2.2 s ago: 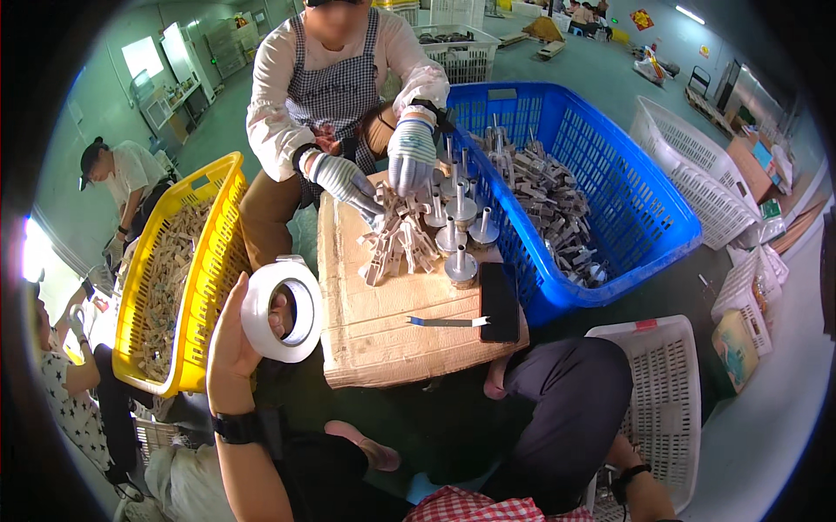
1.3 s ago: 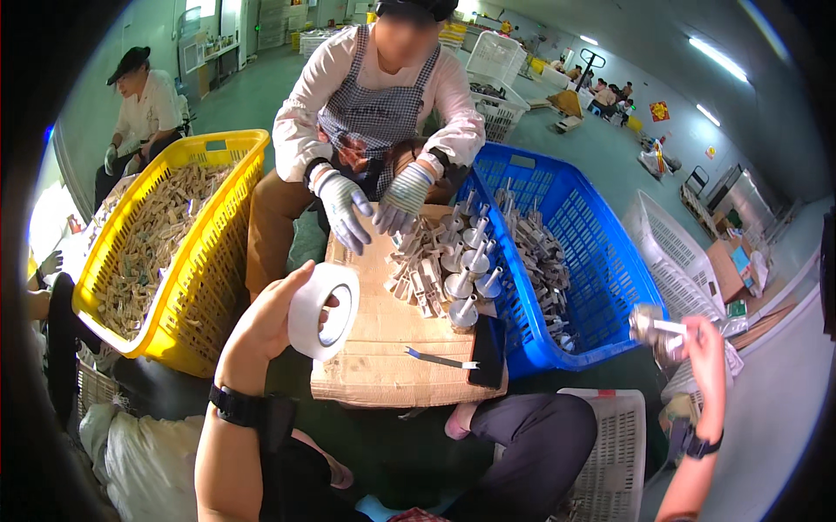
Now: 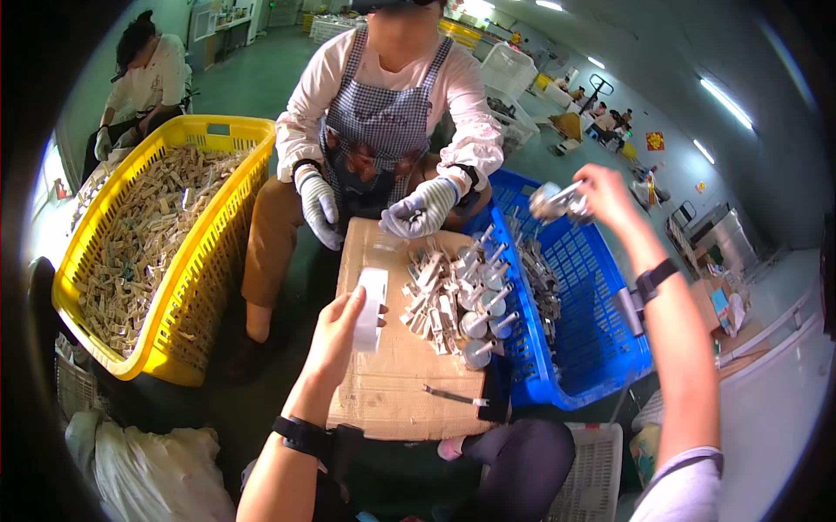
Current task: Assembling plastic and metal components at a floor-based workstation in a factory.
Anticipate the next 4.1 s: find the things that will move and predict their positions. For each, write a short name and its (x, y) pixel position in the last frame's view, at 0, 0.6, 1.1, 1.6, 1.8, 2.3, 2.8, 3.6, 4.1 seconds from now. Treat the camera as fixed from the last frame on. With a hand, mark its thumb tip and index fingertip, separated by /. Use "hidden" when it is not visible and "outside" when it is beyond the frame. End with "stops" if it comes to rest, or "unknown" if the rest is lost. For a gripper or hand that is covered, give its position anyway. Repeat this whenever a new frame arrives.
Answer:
roll of clear tape: (370, 311) (373, 292) (362, 297) (396, 285) (382, 288) (398, 371) (361, 438) (367, 458) (370, 468)
round metal parts with stems: (554, 201) (490, 242) (490, 255) (492, 247) stops
left hand: (362, 291)/(379, 305) (369, 291)/(375, 304) (364, 314)/(362, 321) (399, 317)/(385, 317) (397, 326)/(380, 326) (377, 420)/(389, 388) (356, 441)/(358, 439) (355, 470)/(358, 466) (369, 492)/(357, 475)
right hand: (581, 188)/(578, 182) (517, 229)/(511, 225) (511, 243)/(505, 238) (509, 241)/(506, 231) (503, 244)/(505, 239) (418, 384)/(398, 379) (369, 471)/(358, 453) (361, 510)/(359, 500) (387, 475)/(368, 481)

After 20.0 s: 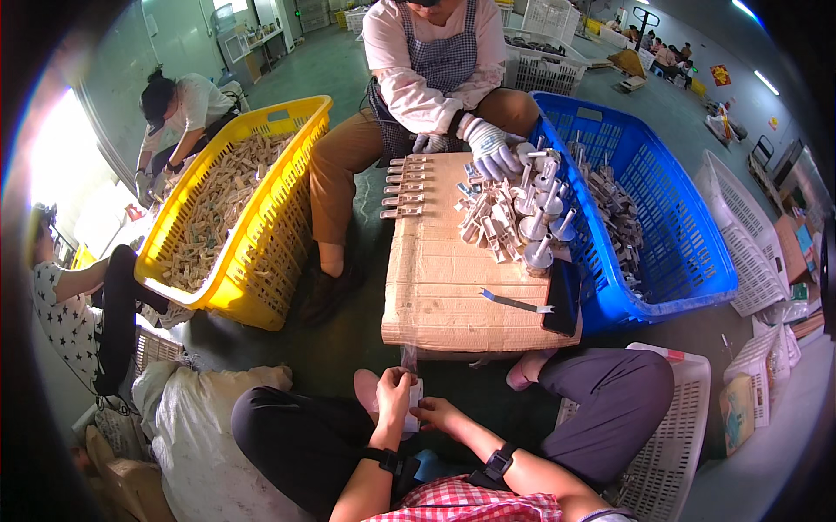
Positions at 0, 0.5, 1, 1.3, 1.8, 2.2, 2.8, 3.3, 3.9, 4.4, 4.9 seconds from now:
roll of clear tape: (411, 405) (412, 404) (411, 405) (412, 407) (411, 411) (408, 420) (412, 423) (413, 423) (411, 426) (414, 431) (411, 395)
left hand: (406, 373)/(408, 372) (407, 373)/(407, 370) (406, 373)/(408, 371) (409, 372)/(407, 368) (408, 375)/(418, 387) (410, 384)/(417, 390) (409, 382)/(416, 388) (411, 388)/(417, 388) (414, 404)/(401, 389) (417, 434)/(409, 421) (415, 433)/(412, 415)
right hand: (409, 409)/(411, 411) (409, 408)/(411, 410) (408, 408)/(411, 413) (412, 410)/(414, 414) (415, 414)/(413, 419) (418, 407)/(418, 417) (413, 399)/(409, 376) (416, 395)/(408, 374) (420, 396)/(405, 394) (423, 396)/(405, 397) (420, 392)/(413, 389)

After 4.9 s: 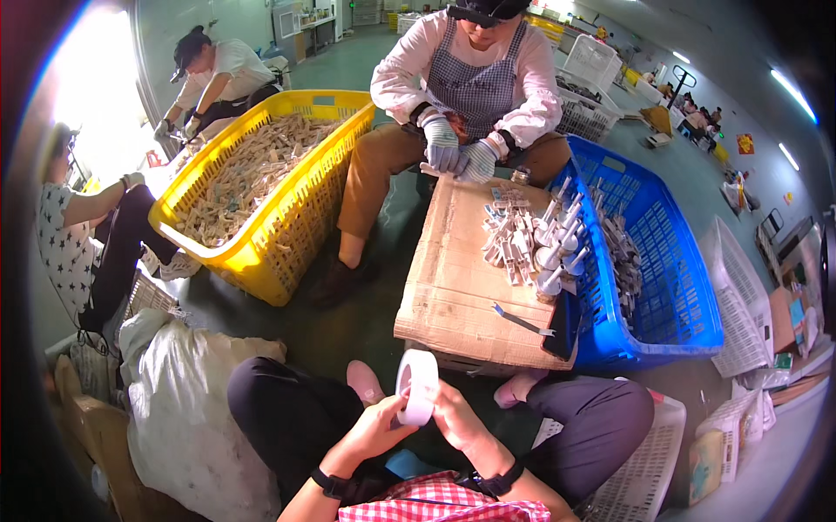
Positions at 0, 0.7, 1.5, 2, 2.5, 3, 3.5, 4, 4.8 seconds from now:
roll of clear tape: (417, 388) (396, 436) (406, 435) (406, 438) (408, 437) (411, 438) (407, 445) (407, 441) (418, 434)
flat metal blade tool with blue tip: (522, 321) (522, 321) (522, 321) (513, 315) (501, 328) (489, 341) (478, 352) (506, 323) hidden
left hand: (412, 425)/(412, 406) (402, 372)/(387, 369) (411, 393)/(418, 405) (412, 393)/(421, 406) (415, 394)/(422, 406) (416, 396)/(420, 409) (415, 403)/(417, 413) (419, 401)/(423, 413) (423, 398)/(426, 409)
right hand: (428, 385)/(418, 382) (391, 474)/(379, 457) (404, 473)/(394, 459) (514, 317)/(518, 311) (519, 311)/(521, 308) (445, 364)/(447, 362) (446, 376)/(448, 375) (505, 329)/(506, 326) (511, 320)/(510, 311)

